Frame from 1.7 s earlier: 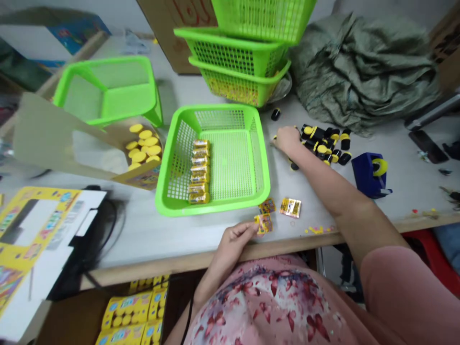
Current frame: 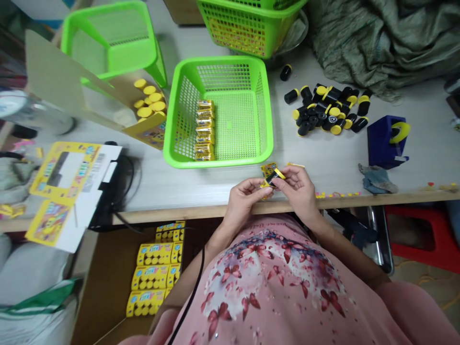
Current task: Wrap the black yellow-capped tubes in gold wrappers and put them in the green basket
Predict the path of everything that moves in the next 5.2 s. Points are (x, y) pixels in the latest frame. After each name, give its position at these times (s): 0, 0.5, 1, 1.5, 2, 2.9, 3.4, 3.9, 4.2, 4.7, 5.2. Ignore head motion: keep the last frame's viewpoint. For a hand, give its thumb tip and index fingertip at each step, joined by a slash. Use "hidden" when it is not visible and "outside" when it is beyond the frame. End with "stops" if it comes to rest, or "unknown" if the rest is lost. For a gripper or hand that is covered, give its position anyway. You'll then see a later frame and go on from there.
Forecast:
black tube with yellow cap: (275, 176) (273, 192) (273, 185) (274, 179) (274, 191) (231, 163) (204, 96) stops
gold wrapper: (266, 186) (271, 196) (271, 187) (273, 181) (273, 194) (232, 165) (203, 97) stops
left hand: (272, 189)/(268, 184) (273, 189)/(274, 193) (280, 193)/(273, 185) (275, 177)/(277, 179) (278, 190)/(277, 188) (248, 200)/(244, 175) (240, 195)/(247, 187) (258, 196)/(260, 188) (324, 207)/(327, 208) (324, 225)/(329, 221) (322, 223)/(329, 222)
right hand: (274, 181)/(281, 172) (282, 187)/(276, 176) (275, 179)/(275, 175) (272, 191)/(281, 162) (275, 197)/(278, 172) (240, 163)/(227, 160) (206, 93)/(205, 91) (378, 164)/(381, 171) (390, 181)/(386, 183) (296, 135)/(314, 107) (292, 123)/(305, 108)

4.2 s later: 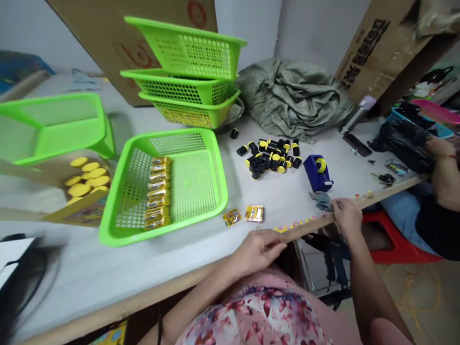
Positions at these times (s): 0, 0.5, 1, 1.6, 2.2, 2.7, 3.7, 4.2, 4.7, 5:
bunch of uncapped black tubes: (258, 167) (258, 168) (255, 166) (242, 178) (245, 176) stops
left hand: (285, 246)/(290, 244) (293, 263)/(298, 256) (292, 262)/(298, 258) (290, 259)/(298, 257) (291, 250)/(298, 253) (289, 248)/(295, 251) stops
right hand: (334, 203)/(333, 204) (252, 182)/(261, 158) (248, 172)/(256, 159) (235, 185)/(242, 170) (233, 134)/(238, 130) (235, 148)/(239, 144) (273, 164)/(274, 157) (288, 163)/(286, 158) (276, 161)/(275, 155) (259, 159)/(264, 153)

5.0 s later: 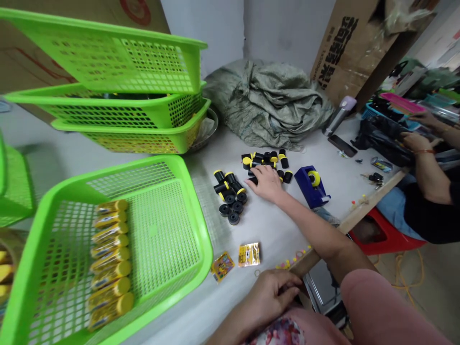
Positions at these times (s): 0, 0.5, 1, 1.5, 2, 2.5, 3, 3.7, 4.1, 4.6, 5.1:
blue-grey rag: (328, 217) (328, 217) (328, 217) (328, 217) (328, 217) (328, 217) (328, 217) (328, 217) (328, 217) (317, 217) (305, 260)
left hand: (296, 292)/(304, 288) (297, 291)/(301, 286) (296, 291)/(301, 286) (297, 289)/(301, 287) (298, 289)/(300, 287) (298, 290)/(300, 289) (297, 290)/(301, 287) (298, 290)/(300, 288) (298, 288)/(299, 285) (303, 283)/(305, 279) (294, 257)/(293, 254)
right hand: (245, 180)/(250, 170) (247, 187)/(250, 174) (246, 191)/(247, 178) (245, 191)/(249, 176) (245, 192)/(248, 177) (245, 191)/(247, 177) (245, 192)/(248, 177) (245, 192)/(248, 178) (247, 192)/(252, 178) (322, 219)/(315, 212) (312, 250)/(299, 249)

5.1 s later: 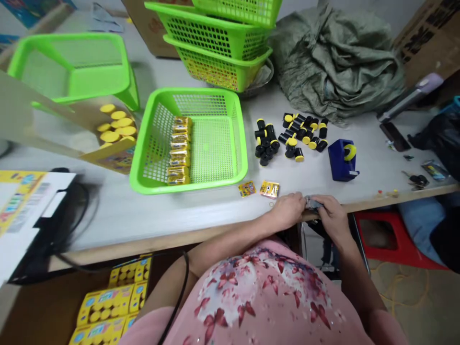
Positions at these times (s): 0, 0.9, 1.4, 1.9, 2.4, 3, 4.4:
empty green basket: (237, 11) (237, 11) (237, 11) outside (347, 12) (352, 12) (352, 12)
green basket of black tubes: (212, 34) (212, 34) (212, 34) (212, 34) (205, 12) (208, 18) outside
blue-grey rag: (313, 203) (323, 194) stops
left hand: (301, 205)/(300, 204) (295, 238)/(282, 227) unknown
right hand: (320, 204)/(308, 199) (326, 189)/(320, 178) (267, 125)/(261, 112) outside (344, 26)/(341, 26) (229, 13)/(226, 0) (241, 75)/(229, 44)

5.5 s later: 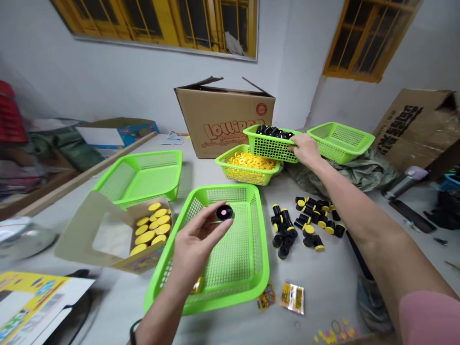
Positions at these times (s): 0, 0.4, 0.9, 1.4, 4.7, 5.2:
green basket of black tubes: (275, 143) (273, 149) (246, 151) (150, 142) outside (459, 278)
green basket of yellow caps: (248, 166) (248, 166) (248, 166) (248, 166) (454, 310) (422, 299)
black tube with pink center: (224, 213) (230, 210) (231, 234) (213, 257) (405, 339) (342, 272)
left hand: (232, 223)/(224, 205) (239, 216)/(231, 205) (241, 243)/(238, 228) (220, 261)/(217, 236) outside/(432, 308) (374, 261)/(381, 262)
right hand: (291, 148)/(288, 145) (287, 153)/(283, 151) (268, 153)/(266, 152) (201, 142)/(195, 144) outside unknown

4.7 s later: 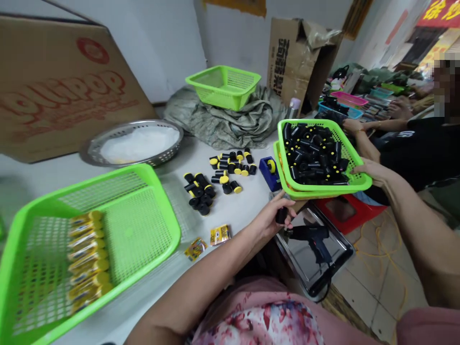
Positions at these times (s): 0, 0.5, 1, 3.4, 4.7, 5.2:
green basket of black tubes: (320, 155) (279, 146) (232, 135) stops
green basket of yellow caps: (305, 184) (274, 168) (238, 149) stops
black tube with pink center: (282, 215) (216, 198) outside hidden (129, 155) hidden
white plastic bag covering candy: (138, 144) (138, 144) (138, 144) (150, 149) (153, 152) (156, 155)
left hand: (295, 205)/(296, 190) (229, 176)/(240, 175) outside (133, 168)/(142, 169) (134, 148)/(135, 147) (132, 154)/(129, 151)

